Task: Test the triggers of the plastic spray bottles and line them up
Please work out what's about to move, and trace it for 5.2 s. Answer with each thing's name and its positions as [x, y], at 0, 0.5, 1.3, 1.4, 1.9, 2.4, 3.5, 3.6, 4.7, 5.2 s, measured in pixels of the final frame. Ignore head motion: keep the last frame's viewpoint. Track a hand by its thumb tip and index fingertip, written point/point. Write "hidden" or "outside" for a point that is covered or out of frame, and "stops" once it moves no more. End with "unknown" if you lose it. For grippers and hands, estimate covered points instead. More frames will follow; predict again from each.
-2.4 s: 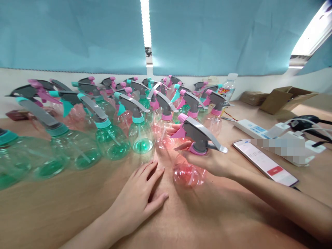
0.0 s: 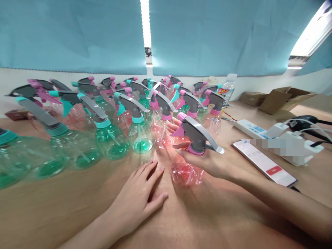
right hand: [180, 153]/[181, 151] [181, 152]/[177, 150] [184, 153]/[181, 151] [186, 153]/[181, 151] [186, 153]/[182, 149] [182, 153]/[173, 145] [181, 153]/[180, 152] [181, 152]/[180, 152] [189, 154]/[197, 160] [184, 153]/[184, 148]

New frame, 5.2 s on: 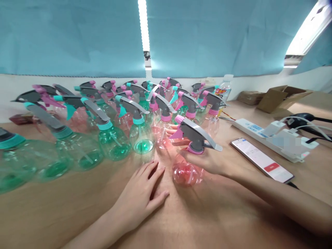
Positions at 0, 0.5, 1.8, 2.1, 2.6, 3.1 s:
pink spray bottle with grey trigger head: [191, 156] [191, 155] [239, 112] [229, 115] stops
left hand: [166, 191]/[165, 169] [166, 191]/[165, 170] [227, 180]/[225, 165] [228, 177]/[225, 162] [229, 168]/[225, 156] [219, 168]/[218, 157]
right hand: [183, 151]/[183, 147] [176, 159]/[173, 131] [239, 104]/[240, 103] [229, 109]/[229, 110] [229, 109]/[228, 109] [241, 144]/[233, 133]

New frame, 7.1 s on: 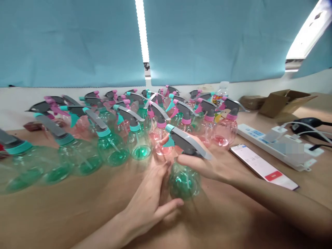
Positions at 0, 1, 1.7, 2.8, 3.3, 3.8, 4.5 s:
green spray bottle with grey trigger head: [186, 166] [177, 162] [179, 162] [179, 163] [181, 163] [180, 163] [178, 162]
left hand: [179, 199]/[172, 161] [170, 198]/[172, 171] [169, 197]/[169, 170] stops

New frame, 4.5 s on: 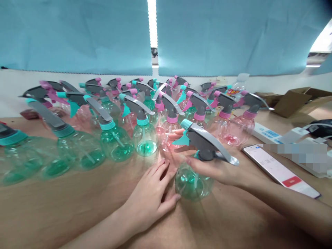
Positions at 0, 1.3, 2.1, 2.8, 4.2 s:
right hand: [181, 158]/[171, 133] [183, 153]/[169, 138] [193, 159]/[175, 151] [188, 158]/[167, 133] [186, 156]/[168, 130]

